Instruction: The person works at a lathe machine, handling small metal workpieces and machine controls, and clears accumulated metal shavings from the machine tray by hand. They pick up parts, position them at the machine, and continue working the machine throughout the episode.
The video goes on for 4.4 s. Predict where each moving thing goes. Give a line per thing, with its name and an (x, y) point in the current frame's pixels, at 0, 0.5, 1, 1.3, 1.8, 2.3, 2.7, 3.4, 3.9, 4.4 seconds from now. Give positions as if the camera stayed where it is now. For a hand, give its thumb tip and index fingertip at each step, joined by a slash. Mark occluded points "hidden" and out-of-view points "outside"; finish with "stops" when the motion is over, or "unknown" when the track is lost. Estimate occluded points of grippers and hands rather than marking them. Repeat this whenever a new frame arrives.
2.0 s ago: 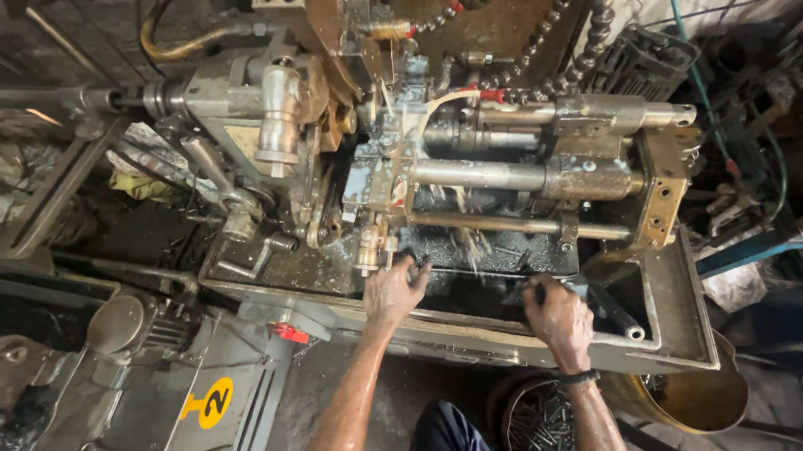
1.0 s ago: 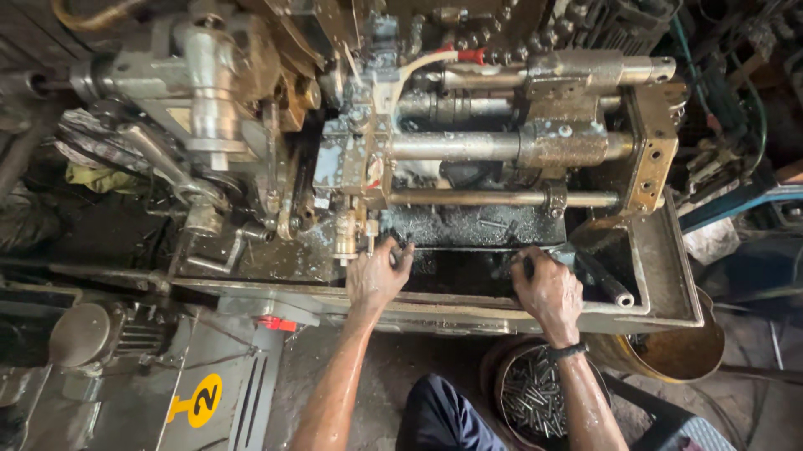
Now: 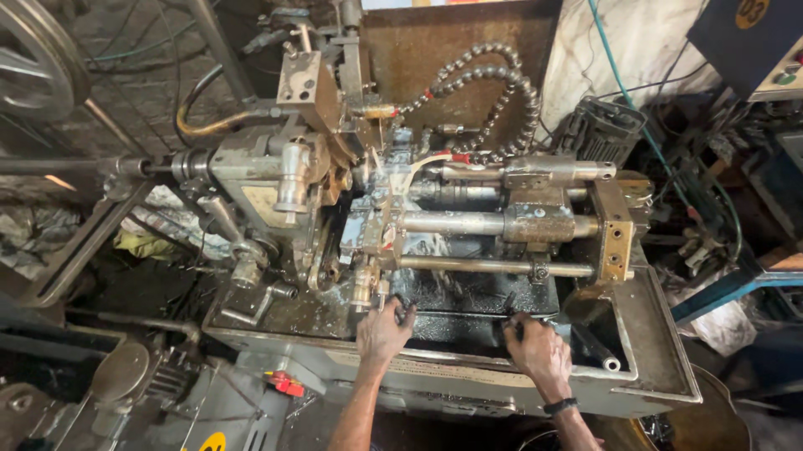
left hand: (415, 310)/(402, 314) (414, 316)/(402, 313) (418, 330)/(403, 326) (420, 335)/(407, 330) (418, 337)/(404, 329) (416, 328)/(399, 326) (405, 313)/(392, 313) stops

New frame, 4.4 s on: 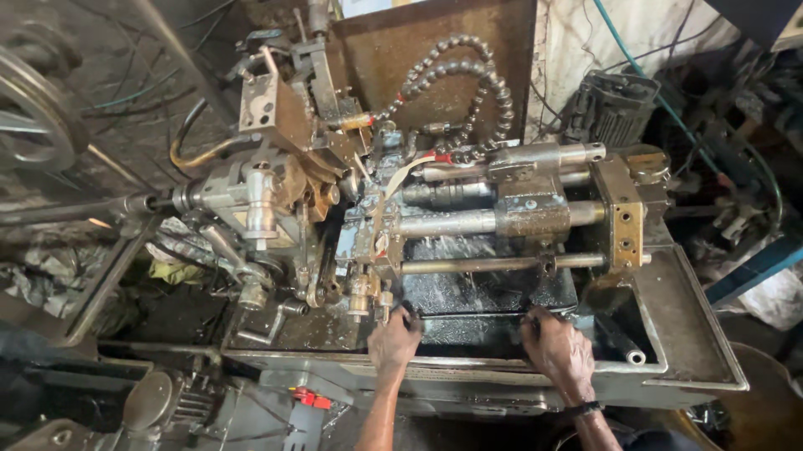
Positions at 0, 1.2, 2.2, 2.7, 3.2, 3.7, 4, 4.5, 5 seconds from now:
left hand: (418, 317)/(407, 319) (418, 317)/(409, 317) (420, 316)/(412, 320) (421, 317)/(412, 322) (422, 316)/(411, 321) (421, 317)/(411, 320) (420, 319)/(410, 319) (453, 321)/(445, 326) (464, 317)/(455, 320)
right hand: (525, 324)/(531, 316) (528, 323)/(538, 316) (530, 325)/(538, 315) (529, 324)/(537, 314) (527, 324)/(533, 317) (527, 323)/(532, 318) (526, 325)/(531, 316) (525, 325)/(532, 319) (494, 294)/(489, 280)

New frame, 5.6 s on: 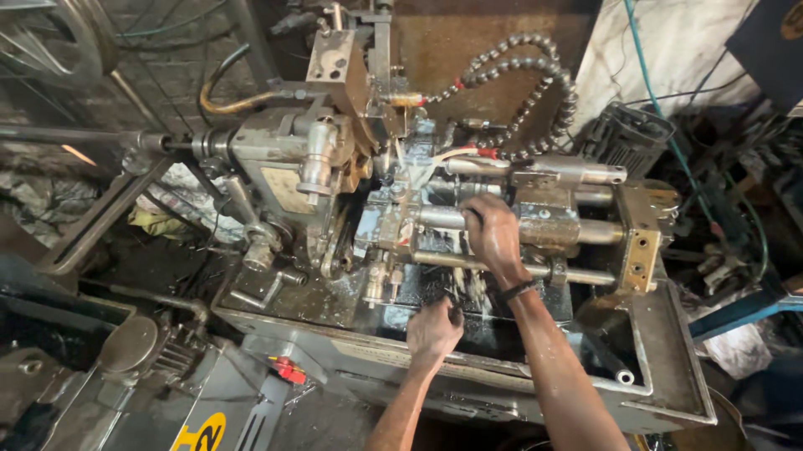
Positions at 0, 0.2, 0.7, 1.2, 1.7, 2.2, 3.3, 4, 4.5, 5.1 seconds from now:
small metal pin workpieces: hidden hidden (444, 296) (453, 307) stops
left hand: (460, 311)/(449, 313) (459, 308)/(447, 310) (448, 298)/(437, 290) (450, 312)/(447, 292) (449, 306)/(448, 298) (443, 302)/(442, 302) (441, 303)/(440, 299) (443, 303)/(442, 299) (443, 306)/(445, 296) (445, 310)/(449, 297)
right hand: (468, 212)/(464, 207) (467, 214)/(463, 209) (452, 285)/(453, 278) (461, 305)/(462, 295) (461, 307)/(463, 296) (450, 313)/(450, 307) (456, 313)/(454, 303) (449, 311)/(449, 306) (452, 312)/(447, 303) (458, 309)/(451, 304)

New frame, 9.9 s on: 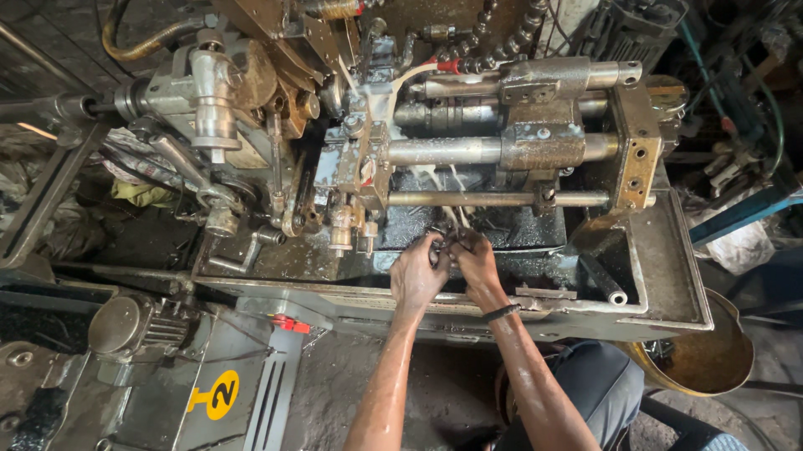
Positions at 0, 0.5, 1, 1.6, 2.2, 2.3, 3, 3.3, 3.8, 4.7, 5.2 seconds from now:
left hand: (444, 254)/(441, 239) (444, 255)/(442, 239) (443, 253)/(441, 236) (442, 253)/(441, 237) (442, 248)/(433, 258) (445, 253)/(435, 253) (438, 252)/(441, 231) (437, 252)/(440, 234) (434, 252)/(440, 239) (437, 248)/(434, 238) (436, 248)/(434, 234)
right hand: (451, 245)/(449, 238) (453, 245)/(452, 236) (452, 245)/(452, 235) (451, 243)/(446, 240) (464, 236)/(457, 230) (461, 237)/(454, 234) (450, 243)/(444, 239) (455, 240)/(445, 236) (449, 246)/(444, 241) (442, 246)/(435, 242) (441, 244)/(437, 238)

